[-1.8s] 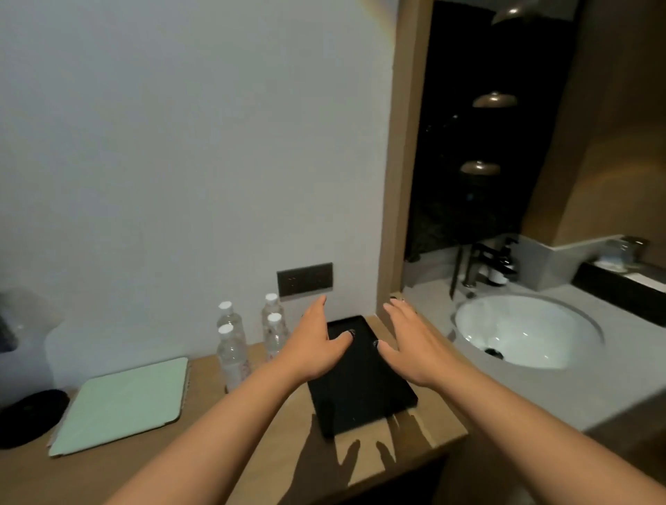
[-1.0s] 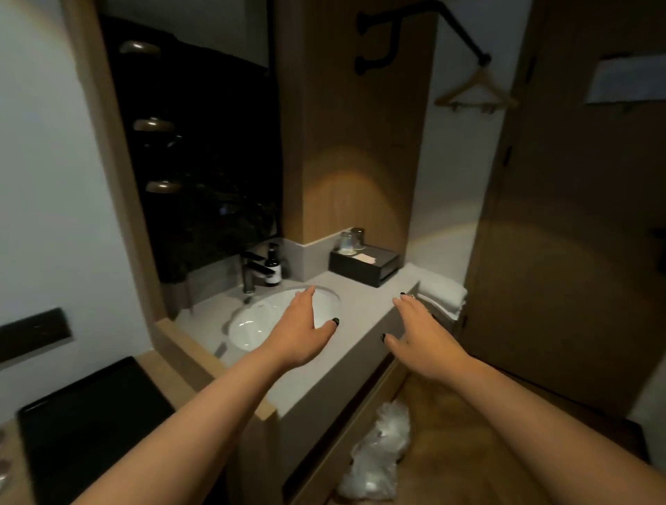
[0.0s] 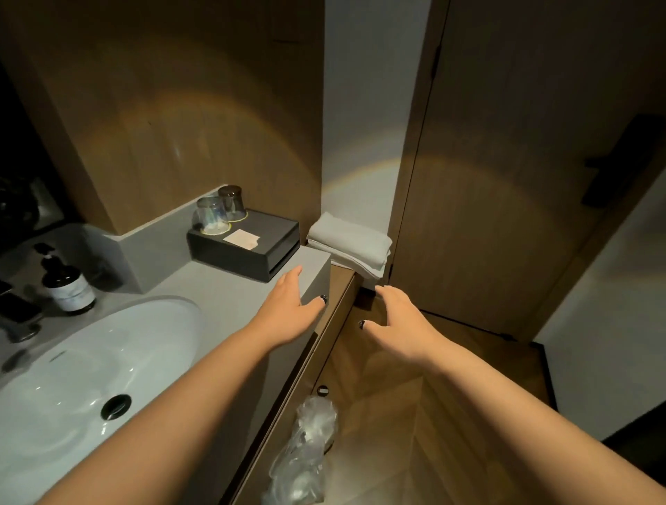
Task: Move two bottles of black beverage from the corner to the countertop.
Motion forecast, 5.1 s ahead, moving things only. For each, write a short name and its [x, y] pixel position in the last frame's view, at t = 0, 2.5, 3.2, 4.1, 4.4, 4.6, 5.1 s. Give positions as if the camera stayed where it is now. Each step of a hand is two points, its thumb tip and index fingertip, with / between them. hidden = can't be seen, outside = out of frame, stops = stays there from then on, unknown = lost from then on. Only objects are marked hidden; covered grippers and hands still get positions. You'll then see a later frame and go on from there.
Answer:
black soda water bottle: hidden [305, 261] [300, 276] [319, 258] [323, 255] [326, 256] [328, 244]
black soda water bottle: hidden [302, 269] [302, 269] [302, 269] [302, 269] [301, 271] [308, 255]
left hand: [324, 295]/[301, 260] [295, 256]/[288, 257] [295, 279]/[287, 278] [294, 268]/[292, 269] [309, 274]/[301, 279] [308, 277]/[298, 276] [310, 260]/[303, 263]
right hand: [363, 318]/[375, 281] [325, 240]/[320, 240] [319, 273]/[314, 271] [324, 266]/[319, 262] [327, 263]/[323, 259] [330, 264]/[327, 259] [331, 251]/[327, 248]

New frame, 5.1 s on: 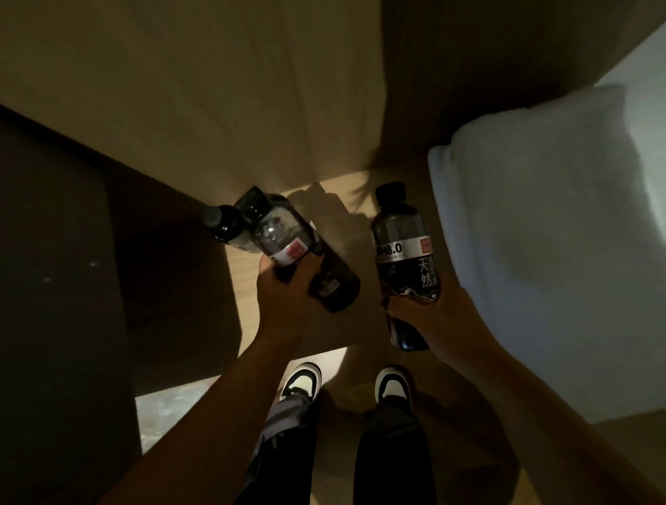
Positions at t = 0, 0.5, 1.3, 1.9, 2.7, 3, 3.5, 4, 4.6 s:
black soda water bottle: [406, 268] [548, 288] hidden hidden hidden hidden hidden hidden hidden
black soda water bottle: [299, 251] [162, 351] hidden hidden hidden hidden hidden hidden hidden
left hand: [312, 255]/[295, 242] [322, 337]/[235, 243] unknown
right hand: [381, 302]/[388, 279] [459, 415]/[483, 340] unknown

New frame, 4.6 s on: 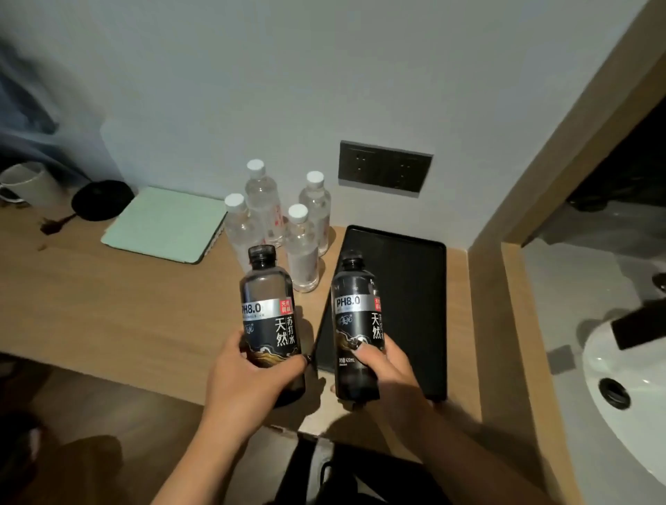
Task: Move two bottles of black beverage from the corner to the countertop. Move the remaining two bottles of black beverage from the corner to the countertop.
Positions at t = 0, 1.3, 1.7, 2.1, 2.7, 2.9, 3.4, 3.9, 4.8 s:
black soda water bottle: [357, 329] [281, 288] [285, 292] [270, 288] [270, 288] [270, 288] hidden hidden hidden
black soda water bottle: [272, 325] [231, 282] [229, 279] [204, 270] [204, 270] hidden hidden hidden hidden
left hand: [308, 364]/[280, 333] [243, 303]/[233, 277] [241, 298]/[233, 266] [223, 242]/[227, 202] [396, 347]/[446, 281] outside unknown
right hand: [350, 352]/[342, 334] [258, 300]/[291, 282] [260, 304]/[296, 287] [254, 271]/[304, 251] [450, 443]/[576, 433] outside unknown

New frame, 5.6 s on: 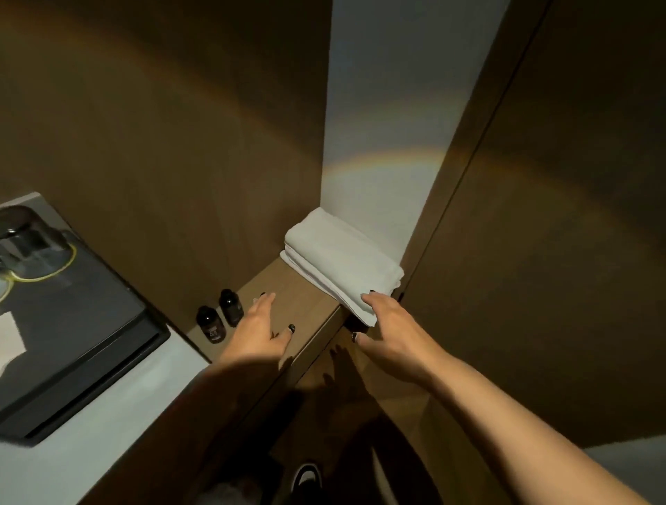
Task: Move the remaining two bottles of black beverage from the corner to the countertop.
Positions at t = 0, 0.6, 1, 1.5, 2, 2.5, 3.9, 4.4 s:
black soda water bottle: [210, 324] [210, 324] [210, 324] [210, 324] [208, 323] [206, 320] [286, 288] [288, 266]
black soda water bottle: [231, 307] [231, 307] [231, 307] [231, 307] [231, 307] [231, 307] [237, 302] [233, 269]
left hand: [290, 325]/[272, 287] [256, 262]/[251, 253] [261, 291]/[233, 286] [231, 323]/[195, 326] [212, 309]/[193, 311] [196, 302]/[184, 309] [249, 299]/[230, 296] [241, 258]/[226, 265]
right hand: [354, 330]/[361, 288] [300, 250]/[297, 231] [276, 259]/[270, 251] unknown

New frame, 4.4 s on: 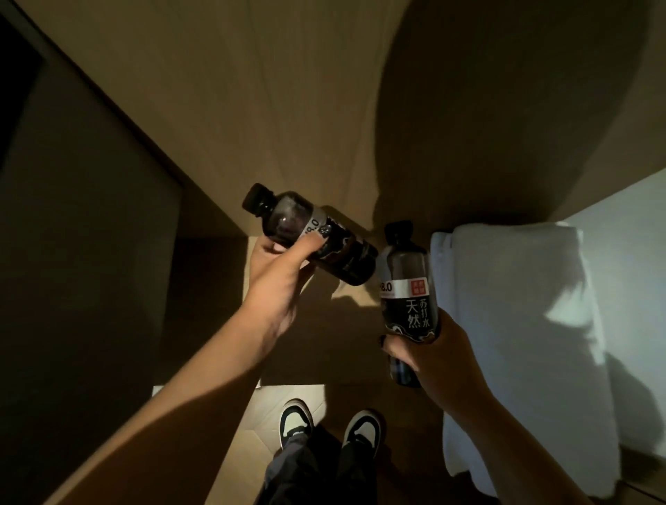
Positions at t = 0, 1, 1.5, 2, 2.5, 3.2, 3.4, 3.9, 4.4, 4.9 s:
black soda water bottle: [408, 303] [394, 424] hidden hidden hidden hidden hidden hidden hidden hidden
black soda water bottle: [311, 235] [213, 450] hidden hidden hidden hidden hidden hidden hidden hidden
left hand: [324, 240]/[305, 222] [139, 427]/[255, 394] unknown
right hand: [380, 342]/[393, 317] [381, 481]/[353, 391] unknown

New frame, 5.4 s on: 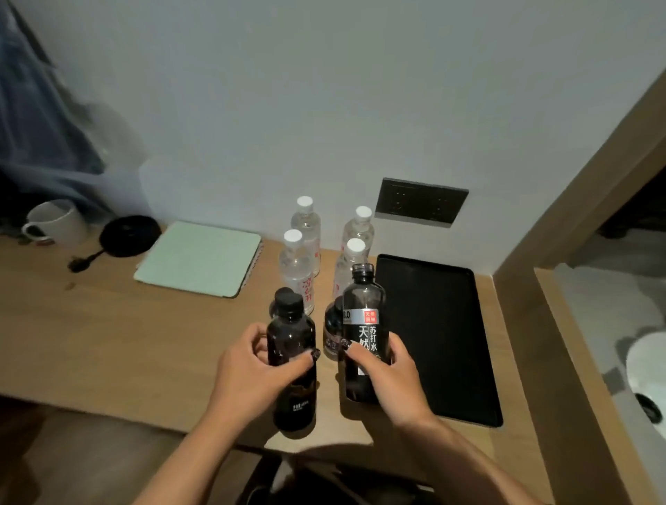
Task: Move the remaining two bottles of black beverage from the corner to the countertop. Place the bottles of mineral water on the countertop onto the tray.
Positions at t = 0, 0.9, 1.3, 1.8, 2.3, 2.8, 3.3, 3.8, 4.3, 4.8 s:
black soda water bottle: [364, 334] [325, 367] [325, 366] [325, 366] hidden hidden hidden hidden hidden hidden
black soda water bottle: [292, 363] [277, 358] [271, 359] [271, 359] hidden hidden hidden hidden hidden hidden
clear water bottle with white cap: [358, 233] [358, 233] [358, 233] [358, 233] [358, 233] [355, 246] [377, 199] [413, 162] [433, 225] [417, 247]
clear water bottle with white cap: [350, 270] [350, 270] [350, 270] [350, 270] [350, 270] [350, 270] [350, 270] [350, 270] [350, 270] [349, 285]
left hand: [312, 362]/[290, 342] [278, 376]/[264, 342] [285, 343]/[262, 303] [341, 236]/[317, 197] [336, 212]/[315, 186] [328, 223]/[323, 199] [366, 202]/[344, 153] [427, 193]/[402, 162] [383, 247]/[380, 231] [371, 246]/[363, 248]
right hand: [349, 346]/[359, 333] [297, 388]/[322, 357] [344, 401]/[350, 369] [384, 284]/[389, 267] [358, 210]/[376, 204] [364, 215]/[365, 216] [394, 156]/[388, 136] [430, 73]/[436, 72] [436, 190]/[439, 176] [422, 222]/[427, 207]

